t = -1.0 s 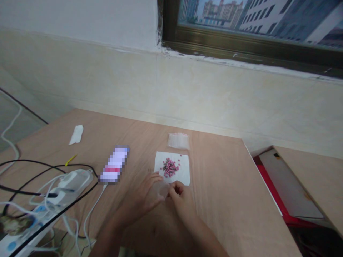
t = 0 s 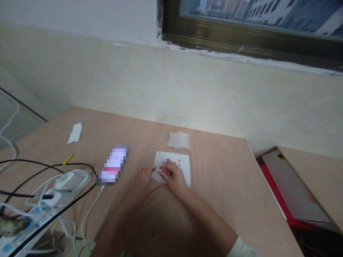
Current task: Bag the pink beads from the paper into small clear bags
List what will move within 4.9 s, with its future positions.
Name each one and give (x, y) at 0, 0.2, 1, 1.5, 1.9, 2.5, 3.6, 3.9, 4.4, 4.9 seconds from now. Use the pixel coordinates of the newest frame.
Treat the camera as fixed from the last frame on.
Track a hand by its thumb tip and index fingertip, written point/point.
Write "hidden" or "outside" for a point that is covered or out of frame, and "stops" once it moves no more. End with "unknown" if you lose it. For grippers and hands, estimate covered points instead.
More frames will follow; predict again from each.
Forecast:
left hand: (160, 182)/(156, 169) (158, 182)/(155, 169) (159, 182)/(156, 169) (159, 183)/(157, 170) (158, 183)/(156, 170) (159, 185)/(155, 172) (149, 178)/(154, 175) (149, 177)/(152, 172) (146, 175)/(151, 172) (146, 174)/(153, 174)
right hand: (164, 169)/(163, 169) (173, 163)/(172, 163) (180, 166)/(177, 165) (181, 167)/(179, 166) (179, 176)/(179, 174) (173, 172)/(171, 170) (168, 179)/(166, 181) (178, 174)/(180, 171) (178, 175)/(178, 174) (181, 174)/(180, 174)

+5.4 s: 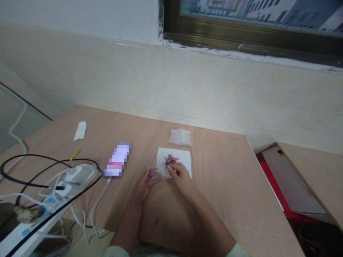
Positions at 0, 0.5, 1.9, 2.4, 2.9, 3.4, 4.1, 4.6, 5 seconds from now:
small clear zip bag: (157, 173) (159, 172) (160, 170) (160, 171) (160, 172) (164, 171) (168, 169) stops
left hand: (151, 169)/(157, 169) (153, 171)/(158, 169) (150, 169)/(157, 169) (151, 170)/(158, 169) (154, 172)/(158, 170) (158, 176)/(160, 172) (161, 178)/(165, 175) stops
right hand: (169, 167)/(166, 168) (169, 167)/(167, 169) (176, 171)/(174, 169) (178, 168)/(175, 167) (171, 169)/(169, 169) (176, 167)/(175, 168) (180, 162)/(178, 165) (179, 163)/(179, 166) (179, 160)/(177, 163)

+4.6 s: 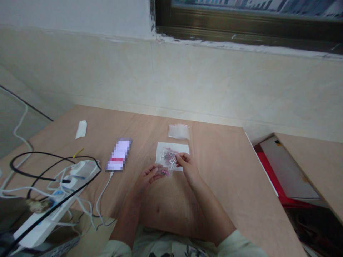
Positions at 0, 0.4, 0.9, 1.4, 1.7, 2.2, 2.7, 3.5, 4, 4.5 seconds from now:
small clear zip bag: (167, 162) (166, 161) (159, 164) (161, 168) (163, 167) (165, 171) (167, 172) (166, 175) (170, 174) (212, 173)
left hand: (159, 169)/(161, 167) (160, 168)/(162, 166) (152, 172)/(155, 171) (155, 175)/(159, 175) (156, 173)/(160, 174) (158, 169)/(159, 167) (159, 169)/(160, 169) (164, 173)/(166, 176) (163, 171)/(164, 173) (152, 164)/(154, 167)
right hand: (177, 155)/(176, 158) (176, 152)/(175, 155) (172, 168)/(170, 167) (175, 157)/(175, 159) (171, 160)/(170, 162) (171, 168)/(169, 165) (174, 167)/(175, 169) (169, 171)/(172, 175) (177, 171)/(177, 173) (217, 164)/(215, 165)

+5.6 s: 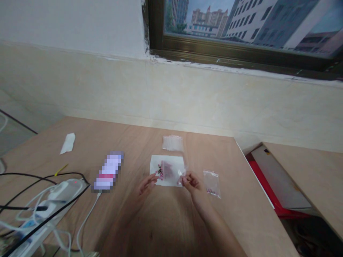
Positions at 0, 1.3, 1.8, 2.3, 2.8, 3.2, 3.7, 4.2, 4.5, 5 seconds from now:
small clear zip bag: (173, 172) (153, 200) (154, 200) (150, 191) (151, 189) (153, 188) stops
left hand: (154, 184)/(157, 177) (151, 197)/(147, 204) (148, 201)/(159, 185) (155, 199)/(155, 182) (155, 196)/(155, 181) (157, 194)/(156, 180) stops
right hand: (184, 177)/(183, 180) (161, 201)/(162, 207) (163, 204)/(166, 210) (170, 182)/(170, 184) (175, 176)/(174, 176) (166, 184)/(165, 180) (164, 182)/(163, 182) (173, 175)/(171, 175) (166, 177)/(166, 176) (170, 173)/(170, 173)

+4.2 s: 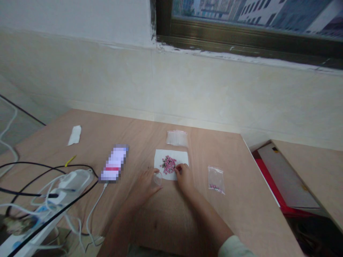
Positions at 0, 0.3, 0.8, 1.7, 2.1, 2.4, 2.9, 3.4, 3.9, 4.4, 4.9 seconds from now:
small clear zip bag: (156, 180) (159, 179) (158, 179) (157, 178) (159, 178) (159, 178) (158, 178) (161, 177) (164, 179) (164, 173) (153, 171)
left hand: (160, 186)/(160, 172) (162, 184)/(161, 172) (161, 185)/(161, 172) (160, 185)/(159, 171) (162, 183)/(161, 171) (163, 185)/(162, 172) (162, 185)/(161, 172) (164, 183)/(163, 170) (156, 178)/(158, 172) (154, 177)/(158, 174) (143, 175)/(147, 172)
right hand: (177, 169)/(176, 170) (170, 171)/(171, 170) (174, 167)/(175, 168) (174, 171)/(173, 171) (171, 173)/(171, 171) (172, 173)/(171, 173) (171, 172)/(169, 171) (162, 184)/(161, 181) (175, 175)/(174, 177) (181, 168)/(178, 167) (171, 171)/(171, 170)

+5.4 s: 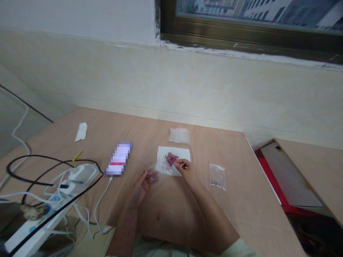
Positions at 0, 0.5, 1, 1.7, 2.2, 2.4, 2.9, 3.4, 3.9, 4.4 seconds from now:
small clear zip bag: (158, 169) (163, 170) (171, 181) (170, 179) (173, 180) (175, 179) (175, 177) (176, 177) (176, 179) (180, 180)
left hand: (149, 172)/(152, 170) (154, 172)/(156, 171) (165, 176)/(166, 176) (165, 176)/(167, 179) (171, 177)/(171, 180) (173, 178)/(172, 179) (168, 174)/(169, 176) (173, 176)/(173, 179) (170, 175)/(170, 180) (171, 174)/(172, 177)
right hand: (175, 163)/(174, 163) (175, 169)/(171, 167) (177, 176)/(174, 172) (178, 177)/(177, 177) (176, 178)/(176, 178) (177, 176)/(178, 180) (182, 173)/(183, 178) (178, 176)/(178, 180) (180, 177)/(180, 181) (182, 181)/(180, 182)

